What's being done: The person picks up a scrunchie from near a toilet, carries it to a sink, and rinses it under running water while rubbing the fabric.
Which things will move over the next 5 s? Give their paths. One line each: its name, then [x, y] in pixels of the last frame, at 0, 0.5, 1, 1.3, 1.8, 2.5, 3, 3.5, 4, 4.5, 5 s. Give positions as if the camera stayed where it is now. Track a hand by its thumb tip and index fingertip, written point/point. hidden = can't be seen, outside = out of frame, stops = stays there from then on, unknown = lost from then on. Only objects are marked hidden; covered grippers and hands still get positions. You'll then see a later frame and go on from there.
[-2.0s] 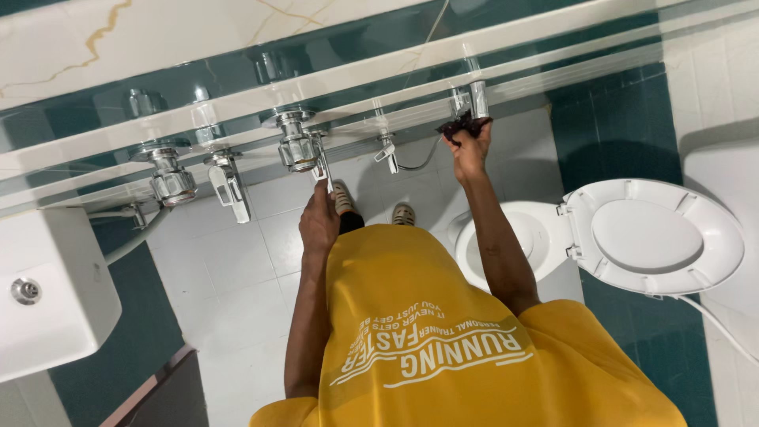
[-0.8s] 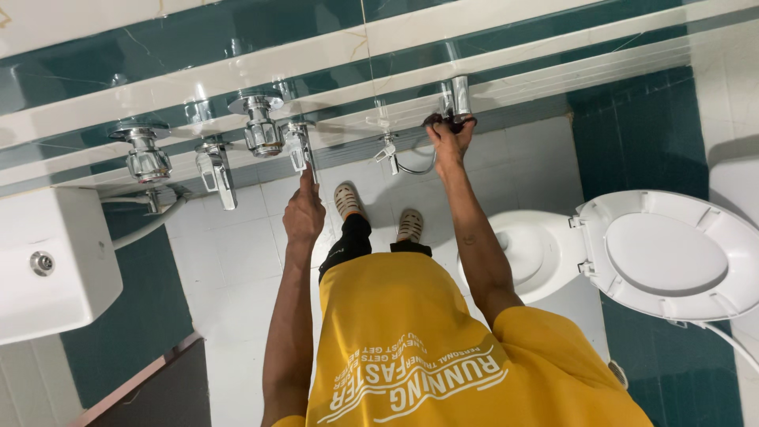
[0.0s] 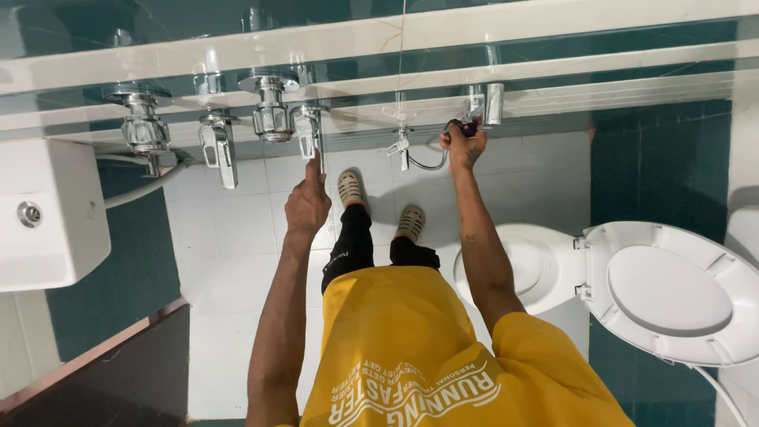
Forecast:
dark purple fabric scrunchie: [464, 128] [464, 126] [460, 123] [449, 131] [436, 153] [386, 187] [376, 233] [391, 213] [408, 171] [401, 163] [392, 142]
flexible chrome sprayer hose: [439, 164] [445, 165] [442, 153] [433, 156] [448, 155] [404, 184] [406, 228] [420, 201] [447, 165] stops
left hand: [323, 179]/[316, 152] [322, 178]/[315, 155] [322, 171]/[316, 148] [320, 169]/[316, 149] [317, 171]/[315, 149] [318, 171]/[318, 153] [346, 211]/[343, 208] [357, 211]/[357, 209] [320, 208]/[317, 209] [322, 186]/[321, 185] [379, 172]/[378, 166]
right hand: [451, 123]/[462, 119] [456, 128]/[463, 133] [452, 124]/[458, 130] [442, 130]/[448, 135] [429, 154]/[435, 157] [383, 182]/[384, 185] [375, 231]/[374, 228] [402, 204]/[397, 202] [414, 168]/[414, 167] [397, 175]/[396, 172] [388, 155]/[387, 152]

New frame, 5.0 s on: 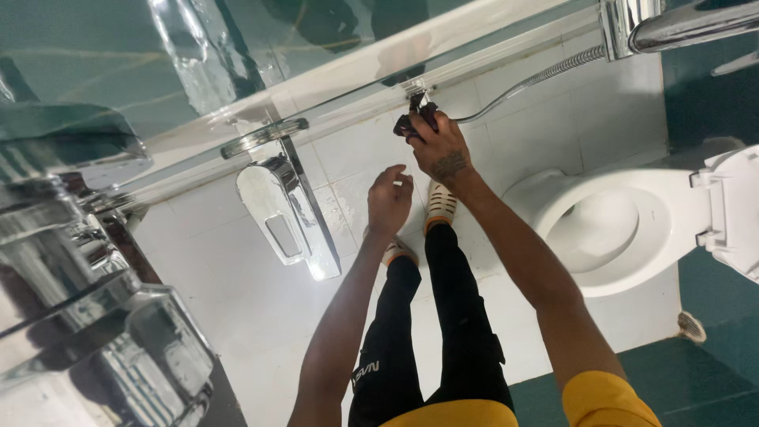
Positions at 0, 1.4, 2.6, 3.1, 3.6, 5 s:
dark purple fabric scrunchie: [415, 120] outside outside outside outside outside
left hand: [409, 178]/[403, 166] [340, 405]/[342, 393] outside outside outside/[669, 413] unknown
right hand: [414, 142]/[411, 138] outside outside outside outside outside

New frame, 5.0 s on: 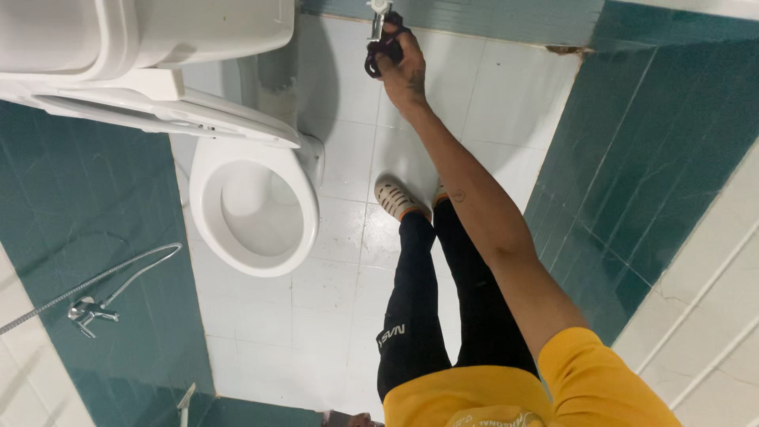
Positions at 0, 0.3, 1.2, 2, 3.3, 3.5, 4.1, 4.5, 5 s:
dark purple fabric scrunchie: [383, 51] [387, 50] [397, 53] [384, 37] [380, 32] [383, 40] [380, 50] [385, 70] [427, 243]
right hand: [380, 59]/[386, 30] [383, 57]/[391, 32] [413, 48]/[412, 35] [393, 41]/[390, 23] [382, 32]/[389, 30] [391, 36]/[394, 27] [395, 60]/[389, 53] [387, 81]/[375, 77] [434, 253]/[422, 243]

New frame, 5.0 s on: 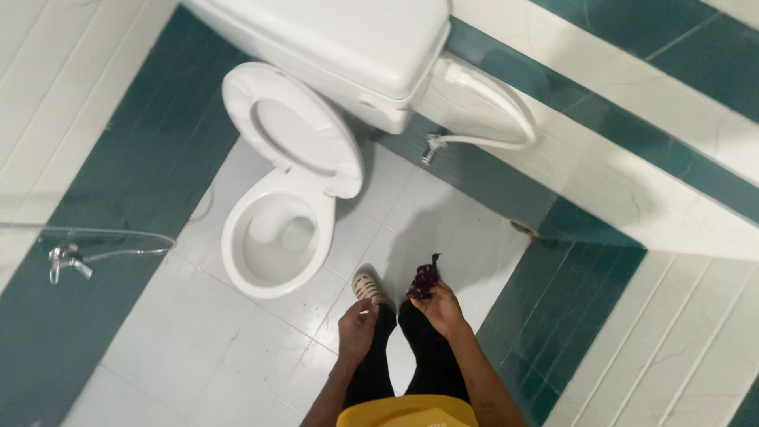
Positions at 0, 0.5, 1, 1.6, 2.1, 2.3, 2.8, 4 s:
dark purple fabric scrunchie: [423, 280] [370, 372] outside outside outside outside outside outside
left hand: [372, 309]/[368, 300] outside outside outside outside outside outside outside
right hand: [426, 288]/[420, 279] [378, 376]/[359, 365] outside outside outside outside outside outside

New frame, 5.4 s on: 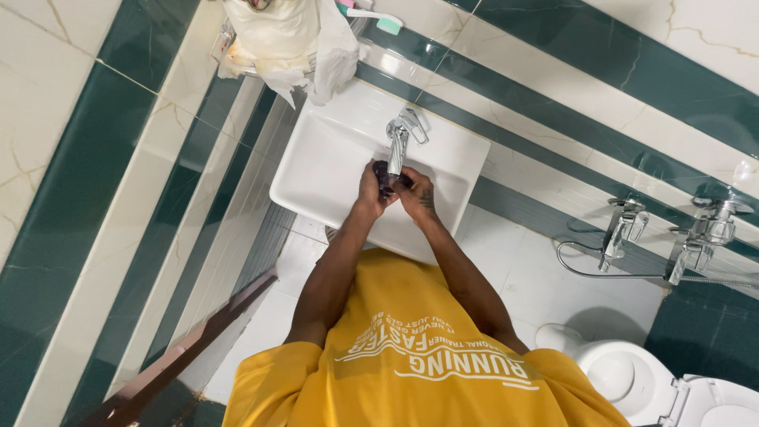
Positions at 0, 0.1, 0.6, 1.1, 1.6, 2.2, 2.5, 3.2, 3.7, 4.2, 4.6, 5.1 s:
dark purple fabric scrunchie: [387, 176] [385, 176] [395, 186] [390, 182] [377, 172] hidden hidden [401, 192] [415, 114] [404, 125] [409, 124] [401, 150]
chrome sink faucet lever: [415, 125] [415, 125] [415, 125] [415, 125] [415, 125] [415, 125] [416, 123] [405, 129] stops
left hand: [372, 159]/[392, 167] [370, 158]/[391, 166] [387, 167]/[393, 170] [383, 166]/[371, 156] [375, 180]/[375, 160] [397, 153]/[386, 138] [430, 137]/[406, 110] [417, 145]/[407, 107] [411, 149]/[397, 117] [389, 168]/[373, 146] [365, 190]/[356, 176] [380, 185]/[374, 170]
right hand: [393, 183]/[393, 172] [392, 182]/[392, 172] [394, 180]/[408, 164] [392, 166]/[380, 166] [384, 154]/[372, 158] [385, 156]/[374, 160] [379, 156]/[373, 162] [395, 188]/[395, 193] [415, 130]/[422, 97] [404, 134]/[398, 113] [409, 128]/[405, 112] [409, 155]/[404, 140]

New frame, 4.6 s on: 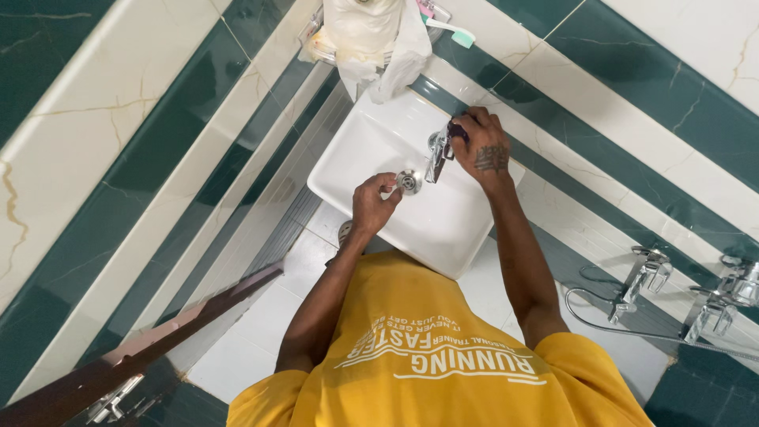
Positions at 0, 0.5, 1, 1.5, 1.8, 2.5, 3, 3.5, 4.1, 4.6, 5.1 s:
dark purple fabric scrunchie: [457, 134] [445, 157] [462, 174] [478, 147] [484, 163] [497, 174] [492, 172] [480, 172] [494, 164] [485, 155] [495, 205]
left hand: [401, 190]/[394, 176] [416, 188]/[413, 173] [420, 176]/[418, 162] [459, 147]/[462, 127] [460, 141]/[466, 133] [459, 141]/[469, 129] stops
right hand: [457, 138]/[456, 122] [452, 163]/[450, 148] [460, 188]/[462, 170] [477, 170]/[476, 150] [479, 176]/[491, 164] [517, 165]/[517, 174] [522, 170]/[514, 177] [507, 168]/[512, 166] [474, 166]/[488, 148] [476, 167]/[474, 151] [486, 217]/[480, 205]

